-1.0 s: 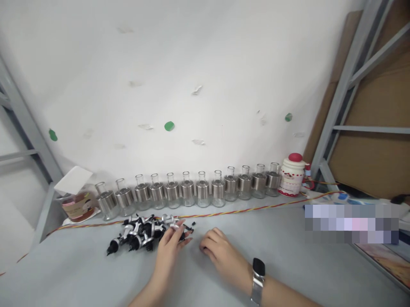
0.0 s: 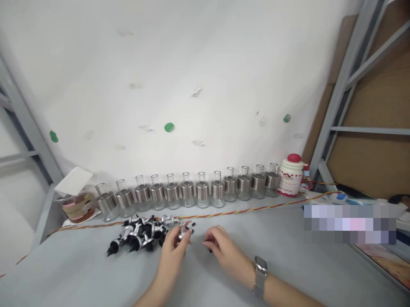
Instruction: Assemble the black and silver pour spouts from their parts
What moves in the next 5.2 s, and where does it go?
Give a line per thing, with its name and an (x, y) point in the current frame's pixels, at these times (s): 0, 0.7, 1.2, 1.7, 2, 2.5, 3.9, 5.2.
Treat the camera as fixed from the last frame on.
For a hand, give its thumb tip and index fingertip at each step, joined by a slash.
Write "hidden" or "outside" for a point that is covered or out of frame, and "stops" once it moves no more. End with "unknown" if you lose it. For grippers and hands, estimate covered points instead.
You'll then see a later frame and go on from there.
black and silver pour spout: (183, 234) (203, 266) (204, 264) (190, 244) (191, 240) (186, 238) (196, 253) (199, 249)
black plastic spout lever: (210, 249) (210, 249) (210, 249) (210, 249) (209, 244) (212, 243) (208, 242) (214, 240)
left hand: (192, 231)/(191, 226) (214, 269)/(213, 265) (214, 269)/(213, 268) (203, 244)/(204, 238) (200, 239)/(200, 232) (195, 235)/(193, 229) (201, 238)/(201, 249) (197, 240)/(194, 246)
right hand: (208, 241)/(206, 242) (206, 245)/(206, 246) (208, 243)/(207, 249) (215, 227)/(208, 220) (210, 243)/(210, 239) (208, 237)/(212, 241) (207, 242)/(208, 251) (212, 235)/(211, 241)

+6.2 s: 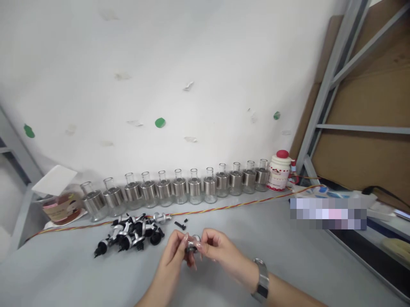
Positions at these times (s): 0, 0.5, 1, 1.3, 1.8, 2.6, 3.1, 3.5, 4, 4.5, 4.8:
black and silver pour spout: (192, 246) (193, 246) (194, 246) (194, 243) (193, 245) (191, 247) (196, 239) (199, 221) stops
black plastic spout lever: (191, 249) (192, 248) (193, 249) (191, 245) (193, 246) (189, 243) (197, 229) hidden hidden hidden hidden
silver spout top: (163, 217) (163, 217) (163, 217) (163, 217) (163, 217) (163, 217) (163, 217) (163, 217) (163, 218) (172, 220) (197, 240)
left hand: (190, 237)/(191, 246) (188, 238)/(194, 248) (190, 242)/(193, 254) (189, 238)/(191, 251) (191, 239)/(190, 252) (186, 232)/(189, 243) (187, 234)/(189, 233) (157, 233)/(164, 223) (166, 231)/(175, 216) (170, 226)/(174, 215) (196, 250)/(194, 227)
right hand: (197, 243)/(206, 249) (200, 241)/(207, 250) (197, 241)/(206, 250) (196, 240)/(198, 239) (196, 239)/(199, 243) (193, 253)/(189, 235) (200, 242)/(201, 239) (207, 230)/(205, 224) (205, 239)/(200, 239) (202, 239)/(197, 240) (198, 236)/(195, 237)

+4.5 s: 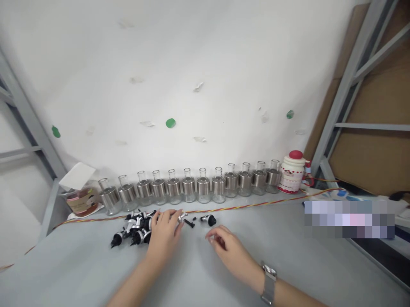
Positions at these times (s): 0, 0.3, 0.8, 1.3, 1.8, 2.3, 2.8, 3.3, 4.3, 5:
silver spout top: (181, 217) (207, 237) (209, 233) (208, 235) (204, 244) (202, 244) (202, 244) (203, 243) (204, 259) (202, 250)
black spout stopper base: hidden (161, 232) (177, 233) (197, 234) (195, 246) (193, 244) (193, 244) (193, 245) (200, 260) (195, 251)
left hand: (180, 223)/(183, 212) (205, 247)/(204, 225) (161, 229)/(163, 229) (195, 225)/(192, 236) (194, 233)/(198, 252) (192, 232)/(194, 250) (192, 231)/(195, 250) (194, 230)/(198, 249) (199, 246)/(203, 261) (196, 236)/(198, 255)
right hand: (211, 237)/(206, 238) (208, 234)/(204, 235) (213, 226)/(212, 228) (211, 235)/(209, 234) (211, 248)/(206, 254) (207, 246)/(206, 254) (209, 247)/(206, 255) (210, 246)/(206, 253) (214, 264)/(205, 269) (206, 254)/(208, 262)

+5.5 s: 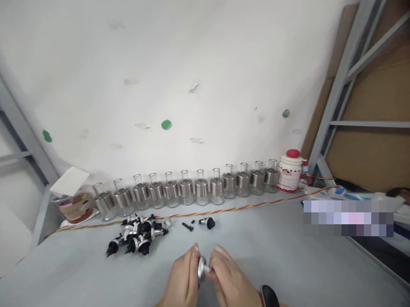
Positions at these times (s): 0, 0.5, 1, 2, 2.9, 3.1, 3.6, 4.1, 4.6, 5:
silver spout top: (203, 269) (201, 263) (201, 253) (197, 264) (201, 245) (203, 244) (203, 247) (205, 243) (203, 246) (205, 247)
black spout stopper base: (198, 269) (196, 263) (193, 257) hidden (199, 252) (204, 257) (204, 260) (207, 256) (203, 256) (206, 260)
left hand: (200, 257)/(206, 270) (195, 253)/(200, 266) (196, 236)/(198, 266) (194, 240)/(193, 274) (199, 238)/(201, 251) (200, 241)/(210, 256) (201, 243)/(209, 254) (204, 246)/(206, 263) (203, 243)/(204, 261) (205, 248)/(202, 269)
right hand: (213, 274)/(208, 283) (209, 259)/(212, 277) (204, 254)/(206, 258) (210, 263)/(202, 277) (207, 244)/(208, 263) (206, 244)/(210, 262) (206, 243)/(212, 260) (207, 240)/(212, 261) (209, 243)/(211, 264) (207, 245)/(214, 265)

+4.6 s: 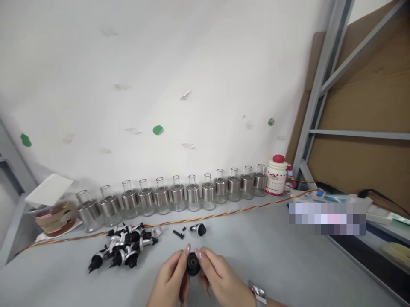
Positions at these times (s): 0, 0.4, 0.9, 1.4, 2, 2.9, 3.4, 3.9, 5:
silver spout top: (193, 253) (195, 255) (189, 255) (169, 248) (164, 244) (166, 247) (168, 248) (169, 248) (181, 254)
black spout stopper base: (193, 264) (196, 268) (194, 264) (168, 259) (163, 254) (167, 257) (168, 258) (169, 259) (176, 263)
black plastic spout lever: (179, 234) (179, 234) (179, 234) (179, 234) (179, 234) (185, 239) (188, 245) (185, 240) hidden
small black spout plug: (184, 229) (184, 229) (184, 229) (184, 229) hidden hidden hidden hidden (182, 240)
left hand: (193, 250)/(194, 269) (195, 255)/(192, 278) (185, 247)/(190, 258) (172, 234)/(173, 243) (166, 234)/(168, 238) (169, 236)/(172, 240) (170, 236)/(174, 242) (170, 235)/(174, 242) (189, 257)/(189, 260)
right hand: (199, 250)/(201, 272) (197, 252)/(204, 273) (197, 249)/(193, 260) (197, 246)/(190, 248) (184, 239)/(181, 237) (186, 243)/(182, 241) (188, 246)/(181, 242) (186, 244)/(181, 240) (179, 236)/(183, 232)

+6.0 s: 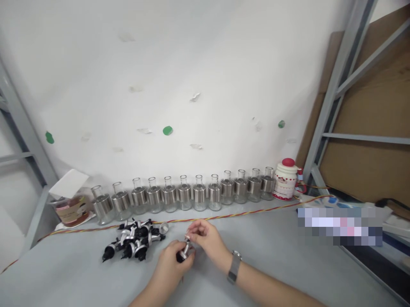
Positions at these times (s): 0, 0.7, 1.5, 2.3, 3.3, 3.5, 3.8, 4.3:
silver spout top: (186, 250) (187, 250) (186, 249) (175, 236) (179, 241) (183, 247) (196, 256) (171, 236)
black spout stopper base: (181, 257) (181, 258) (180, 256) (171, 243) (175, 249) hidden hidden hidden
small black spout plug: (188, 239) (189, 240) (188, 240) (175, 228) (178, 234) (185, 242) hidden hidden
left hand: (192, 252)/(190, 261) (194, 255)/(193, 259) (194, 249)/(193, 257) (184, 233)/(183, 234) (192, 239)/(188, 249) (194, 248)/(191, 254) (195, 262)/(202, 260) (178, 231)/(177, 238)
right hand: (187, 236)/(191, 230) (186, 236)/(191, 231) (190, 234)/(184, 229) (194, 228)/(193, 230) (190, 223)/(192, 232) (194, 218)/(185, 236) (189, 225)/(184, 250) (188, 223)/(184, 252)

